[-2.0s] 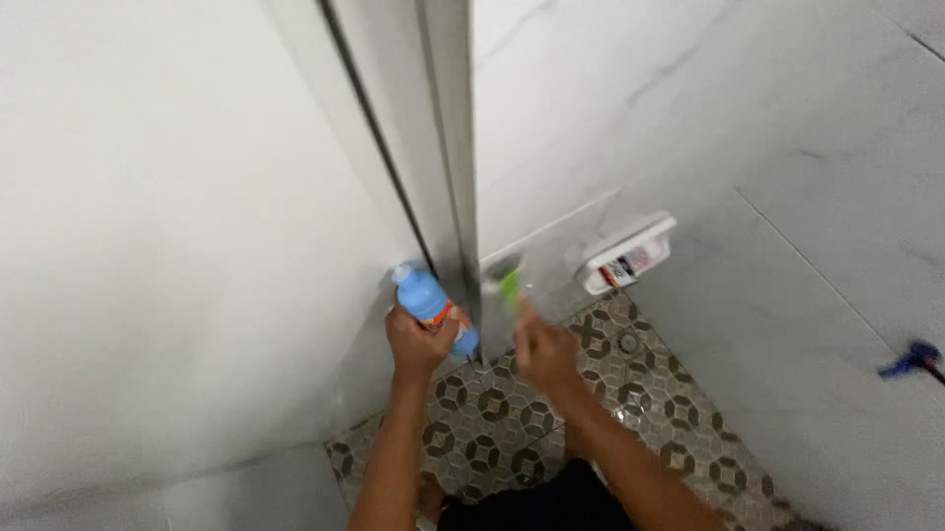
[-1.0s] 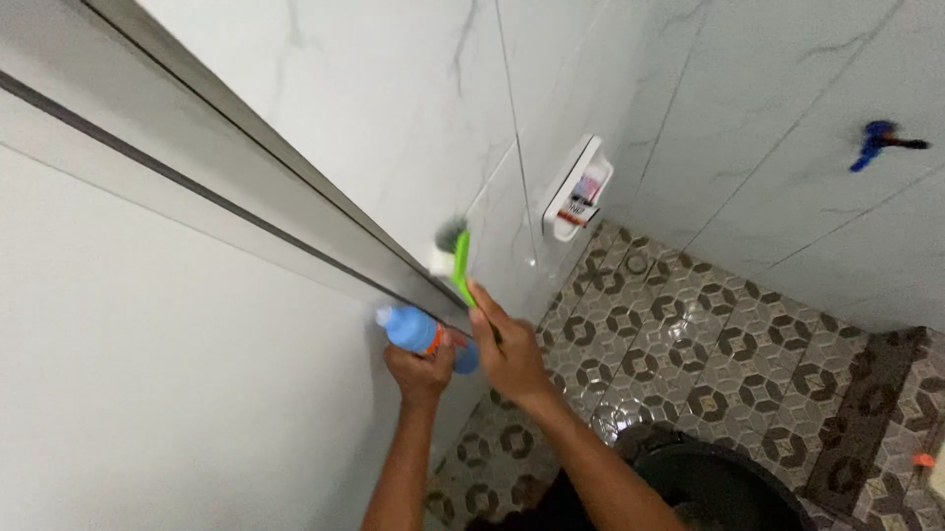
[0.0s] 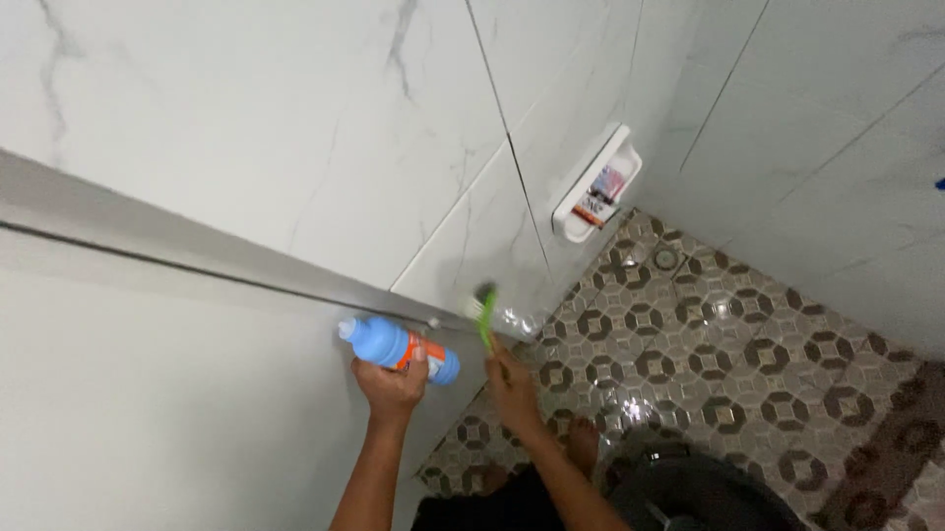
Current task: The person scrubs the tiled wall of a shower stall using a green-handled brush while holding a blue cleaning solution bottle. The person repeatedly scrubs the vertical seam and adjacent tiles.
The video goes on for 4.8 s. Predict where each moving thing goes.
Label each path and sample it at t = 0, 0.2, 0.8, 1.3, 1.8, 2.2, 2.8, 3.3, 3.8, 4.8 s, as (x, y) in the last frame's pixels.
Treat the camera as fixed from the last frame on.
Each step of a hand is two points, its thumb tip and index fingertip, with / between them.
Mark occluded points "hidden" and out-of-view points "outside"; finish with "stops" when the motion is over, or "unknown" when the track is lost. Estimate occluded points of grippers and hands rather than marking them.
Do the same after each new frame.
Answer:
blue cleaning solution bottle: (399, 350) (401, 349) (401, 343) (405, 342) (398, 344) (398, 344) (406, 337) (406, 338) (418, 335) (413, 350)
green-handled scrub brush: (486, 316) (471, 317) (486, 305) (468, 280) (460, 249) (537, 273) (467, 257) (447, 272) (436, 312) (510, 227)
left hand: (421, 349)/(406, 344) (418, 347)/(411, 350) (423, 348)/(405, 351) (428, 343)/(410, 354) (420, 342)/(402, 359) (420, 342)/(406, 344) (430, 336)/(403, 355) (427, 339)/(398, 335) (441, 340)/(412, 330) (435, 356)/(397, 339)
right hand: (495, 355)/(491, 329) (472, 358)/(475, 330) (491, 343)/(493, 314) (467, 331)/(471, 296) (463, 303)/(466, 260) (537, 295)/(527, 289) (480, 303)/(478, 269) (464, 316)/(460, 271) (440, 378)/(445, 324) (511, 280)/(509, 241)

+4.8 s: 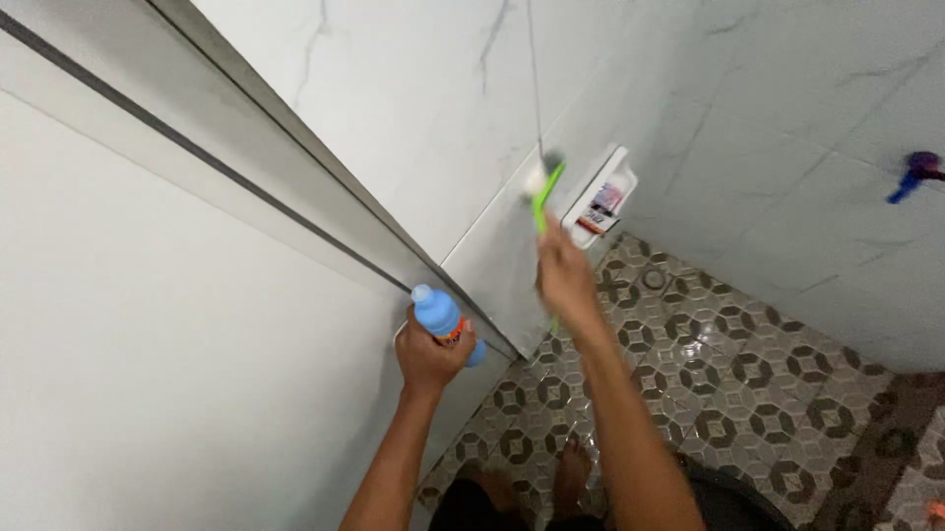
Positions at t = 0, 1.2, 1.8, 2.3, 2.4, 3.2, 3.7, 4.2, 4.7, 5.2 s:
blue cleaning solution bottle: (446, 322) (432, 334) (431, 332) (433, 334) (435, 332) (436, 329) (427, 328) (434, 333) (438, 332) (430, 335)
green-handled scrub brush: (542, 199) (517, 223) (498, 278) (545, 231) (505, 284) (495, 267) (462, 305) (506, 234) (544, 173) (447, 256)
left hand: (466, 326)/(431, 312) (465, 329)/(429, 326) (456, 337)/(419, 331) (459, 330)/(426, 322) (459, 332)/(422, 321) (458, 331)/(418, 321) stops
right hand: (544, 241)/(539, 214) (531, 258)/(520, 237) (516, 312)/(507, 310) (551, 257)/(537, 257) (546, 318)/(525, 305) (510, 303)/(504, 277) (475, 349)/(468, 315) (524, 269)/(511, 251) (557, 212)/(537, 225) (468, 308)/(458, 263)

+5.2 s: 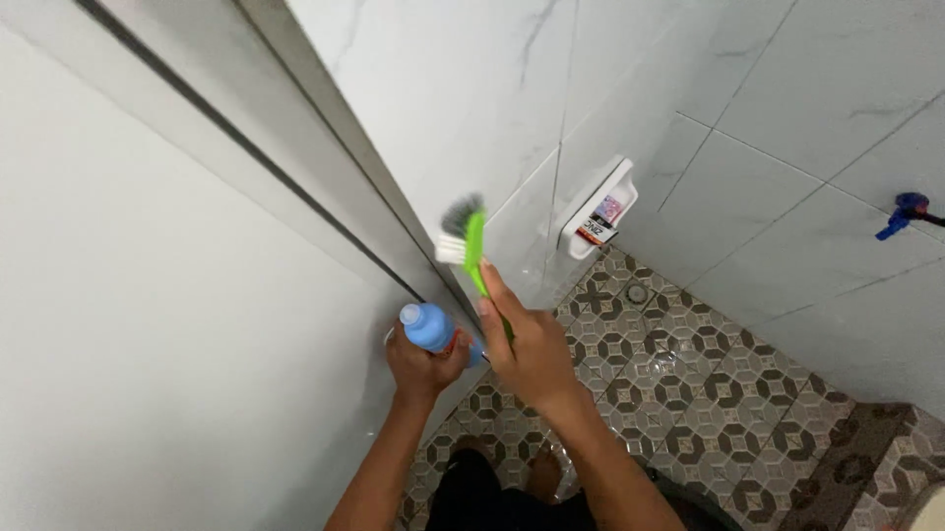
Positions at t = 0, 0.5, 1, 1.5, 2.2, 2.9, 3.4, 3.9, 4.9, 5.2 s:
green-handled scrub brush: (471, 251) (472, 237) (485, 288) (500, 302) (472, 274) (468, 239) (489, 248) (490, 288) (506, 307) (491, 243)
right hand: (489, 307)/(481, 260) (485, 299)/(488, 251) (502, 333)/(492, 300) (523, 349)/(513, 317) (493, 317)/(480, 282) (491, 297)/(483, 255) (502, 300)/(497, 258) (507, 333)/(497, 303) (539, 336)/(522, 315) (517, 288)/(503, 260)

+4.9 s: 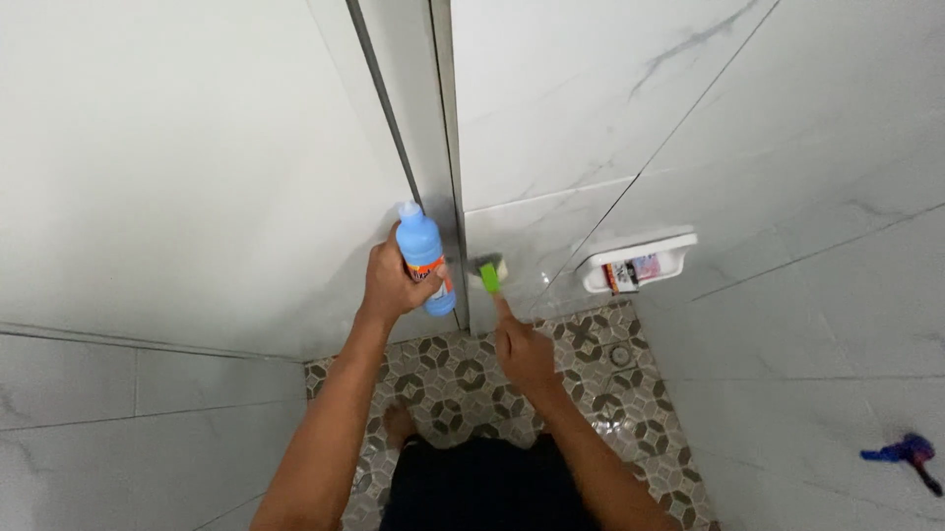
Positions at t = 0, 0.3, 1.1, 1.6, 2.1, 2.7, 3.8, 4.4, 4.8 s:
green-handled scrub brush: (492, 279) (517, 201) (527, 208) (490, 176) (497, 199) (506, 210) (526, 205) (541, 210) (529, 275)
right hand: (503, 325)/(501, 296) (512, 262)/(518, 226) (516, 269)/(526, 233) (481, 233)/(490, 186) (491, 255)/(495, 214) (499, 260)/(505, 231) (515, 263)/(526, 229) (526, 265)/(535, 229) (530, 320)/(535, 289)

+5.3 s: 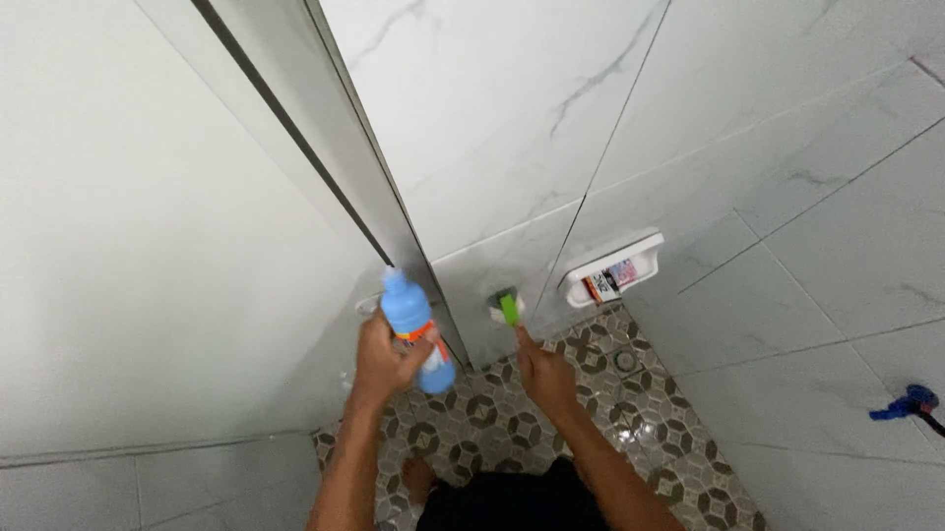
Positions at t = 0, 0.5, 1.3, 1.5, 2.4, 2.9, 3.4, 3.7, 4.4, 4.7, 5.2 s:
blue cleaning solution bottle: (416, 330) (555, 308) (438, 349) (420, 317) (414, 317) (409, 316) (401, 312) (408, 316) (402, 321) stops
green-handled scrub brush: (509, 310) (504, 292) (495, 259) (508, 245) (469, 306) (465, 323) (467, 319) (465, 268) (446, 280) (460, 308) (482, 322)
left hand: (431, 331)/(415, 316) (544, 264)/(570, 287) (459, 349)/(439, 336) (442, 316)/(414, 291) (437, 328)/(408, 294) (435, 328)/(404, 300) (427, 320)/(400, 304) (435, 328)/(404, 315) (427, 326)/(395, 315) (425, 325)/(398, 316) (414, 318)/(396, 316)
right hand: (521, 352)/(519, 323) (556, 290)/(563, 257) (500, 308)/(498, 278) (504, 293)/(505, 264) (484, 348)/(475, 321) (479, 364)/(473, 334) (485, 349)/(475, 329) (469, 309)/(464, 281) (454, 315)/(447, 289) (470, 343)/(462, 319) (494, 361)/(488, 338)

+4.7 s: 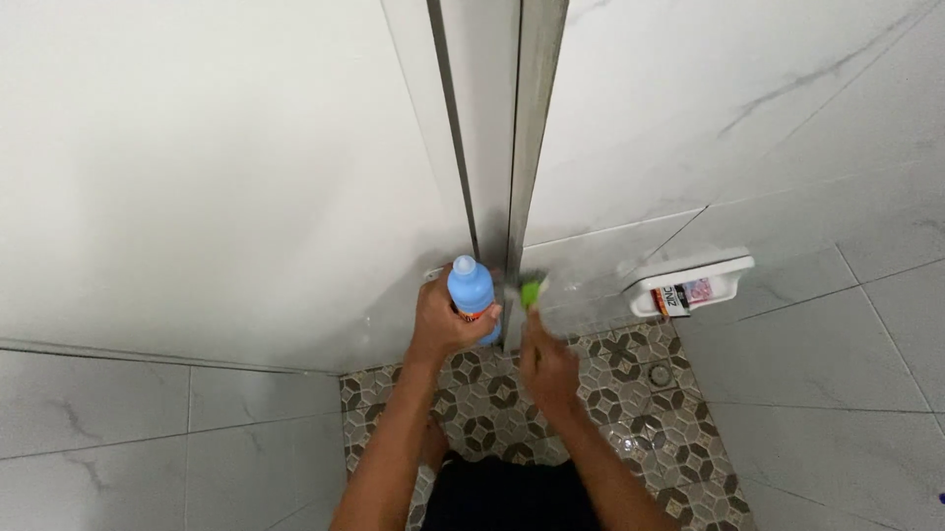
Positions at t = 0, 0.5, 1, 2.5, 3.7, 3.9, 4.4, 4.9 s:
blue cleaning solution bottle: (474, 296) (469, 290) (464, 286) (465, 286) (493, 279) (491, 276) (487, 279) (456, 291)
green-handled scrub brush: (530, 295) (539, 312) (543, 313) (620, 234) (634, 242) (579, 303) (626, 267) (539, 346)
left hand: (499, 306)/(471, 290) (486, 296)/(468, 288) (490, 293)/(470, 282) (489, 289)/(475, 286) (516, 285)/(483, 271) (517, 285)/(483, 270) (511, 287)/(478, 273) (480, 289)/(471, 288)
right hand: (533, 332)/(530, 307) (543, 353)/(542, 329) (546, 355)/(545, 335) (596, 272)/(616, 241) (607, 279)/(627, 249) (574, 347)/(581, 315) (609, 306)/(624, 274) (520, 360)/(529, 331)

